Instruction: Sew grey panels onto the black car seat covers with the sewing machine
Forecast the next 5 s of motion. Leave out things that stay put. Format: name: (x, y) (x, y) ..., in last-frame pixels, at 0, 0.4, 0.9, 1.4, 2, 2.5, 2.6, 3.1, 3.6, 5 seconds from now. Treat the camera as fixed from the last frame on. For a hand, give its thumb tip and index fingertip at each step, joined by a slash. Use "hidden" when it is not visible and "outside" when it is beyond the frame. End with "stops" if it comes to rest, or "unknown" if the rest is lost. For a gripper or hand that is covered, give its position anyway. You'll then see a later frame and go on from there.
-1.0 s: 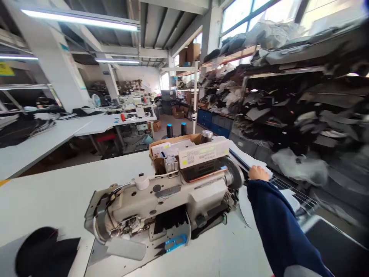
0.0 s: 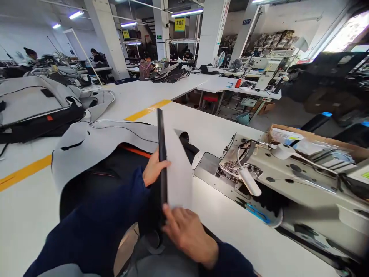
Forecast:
black and grey car seat cover: (107, 165) (107, 165) (114, 162) (121, 158) (126, 158) (136, 157) (137, 157) (138, 158) (151, 162) (158, 166)
grey panel with black edge: (175, 169) (162, 174) (165, 179) (168, 183) (177, 180) (183, 188) (183, 188) (184, 189) (197, 193) (213, 204)
left hand: (172, 161)/(167, 142) (176, 160)/(176, 146) unknown
right hand: (174, 229)/(168, 211) (186, 183)/(186, 178) (179, 181)/(178, 169) unknown

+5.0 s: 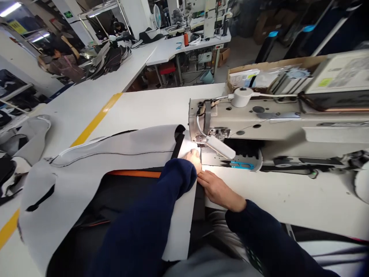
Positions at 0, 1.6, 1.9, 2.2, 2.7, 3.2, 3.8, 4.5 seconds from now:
black and grey car seat cover: (110, 189) (96, 203) (96, 203) (96, 203) (96, 203) (96, 203) (100, 196) (110, 187)
grey panel with black edge: (184, 200) (174, 213) (174, 213) (174, 213) (174, 213) (171, 210) (177, 202) (186, 192)
black elastic strip: hidden (236, 170) (250, 178) (250, 172) (234, 185) (198, 180) (195, 160) (197, 145)
black elastic strip: hidden hidden hidden hidden (235, 162) (224, 165) stops
right hand: (209, 185)/(196, 181) (248, 178)/(244, 182) (260, 180)/(258, 184) (277, 183)/(274, 183) (245, 203)/(240, 199) (213, 176)/(212, 178) (207, 184)/(198, 176) (207, 189)/(191, 183)

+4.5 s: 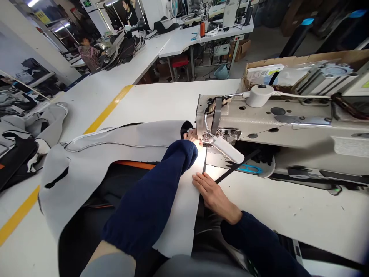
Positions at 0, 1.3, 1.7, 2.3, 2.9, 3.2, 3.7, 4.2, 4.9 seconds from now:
black and grey car seat cover: (112, 177) (120, 183) (124, 169) (131, 155) (136, 153) (139, 150) (144, 141) (139, 140) (137, 146)
grey panel with black edge: (186, 192) (189, 166) (192, 157) (190, 141) (192, 149) (195, 144) (194, 135) (193, 125) (193, 126)
black elastic strip: (235, 166) (235, 166) (235, 166) (235, 166) (235, 166) (235, 166) (235, 166) (235, 166) (213, 183)
left hand: (199, 144)/(200, 137) (200, 193)/(203, 175) (200, 182)/(203, 168) (201, 166)/(204, 160) (193, 182)/(201, 176) (195, 174)/(201, 170) (196, 159)/(202, 156) (199, 155)/(204, 151) (216, 183)/(217, 190)
right hand: (208, 191)/(193, 182) (191, 212)/(181, 210) (193, 201)/(175, 195) (187, 174)/(183, 168) (200, 191)/(190, 182) (199, 182)/(193, 175) (201, 165)/(197, 165) (204, 170)/(205, 167) (220, 210)/(211, 207)

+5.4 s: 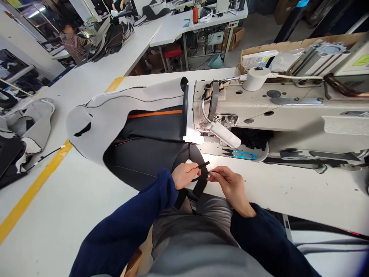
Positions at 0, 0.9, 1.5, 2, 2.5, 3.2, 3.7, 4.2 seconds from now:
black and grey car seat cover: (135, 138) (135, 136) (135, 136) (136, 134) (136, 134) (134, 132) (132, 133) (138, 150)
grey panel with black edge: (191, 115) (191, 113) (190, 109) (190, 110) (190, 110) (189, 105) (185, 103) (177, 115)
black elastic strip: (202, 166) (194, 139) (199, 133) (195, 129) (191, 124) (191, 124) hidden hidden
left hand: (198, 169)/(198, 177) (194, 141)/(193, 143) (198, 134)/(199, 132) (195, 147)/(203, 143) (195, 145)/(196, 143) (197, 136)/(198, 134) (180, 126)/(184, 123) (141, 154)/(136, 149)
right hand: (213, 173)/(213, 173) (195, 152)/(197, 151) (193, 155)/(194, 147) (192, 155)/(192, 150) (197, 152)/(196, 148) (193, 159)/(193, 148) (195, 162)/(191, 155) (178, 171)/(172, 168)

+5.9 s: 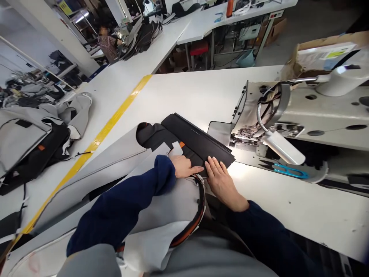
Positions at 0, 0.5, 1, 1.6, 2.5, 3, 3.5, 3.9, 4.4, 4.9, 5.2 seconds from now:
black and grey car seat cover: (130, 173) (134, 168) (129, 174) (131, 166) (140, 165) (144, 164) (146, 160) (152, 162) (153, 162) (158, 161) (156, 160)
grey panel with black edge: (202, 139) (203, 137) (194, 128) (190, 126) (197, 124) (198, 124) (199, 124) (197, 125) (198, 123) stops
left hand: (203, 168)/(186, 173) (209, 154)/(210, 146) (205, 137)/(207, 138) (209, 147)/(211, 150) (219, 148)/(224, 149) (221, 151)/(226, 152) (227, 150)/(229, 151) (230, 150)/(229, 150) (231, 149)/(230, 152) (220, 155)/(230, 156) (219, 155)/(223, 159)
right hand: (212, 174)/(206, 163) (207, 173)/(204, 161) (200, 161)/(198, 154) (202, 162)/(197, 158) (215, 158)/(210, 155) (218, 160)/(212, 158) unknown

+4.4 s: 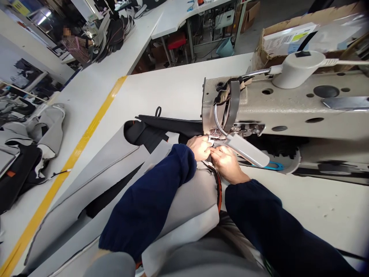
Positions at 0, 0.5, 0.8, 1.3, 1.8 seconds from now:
black and grey car seat cover: (127, 175) (132, 173) (130, 172) (132, 168) (131, 167)
grey panel with black edge: (173, 125) (173, 123) (174, 121) (177, 117) (180, 118)
left hand: (208, 148)/(209, 150) (197, 156)/(208, 156) (197, 155)/(202, 159) (198, 152)/(202, 155) (199, 155)/(206, 153)

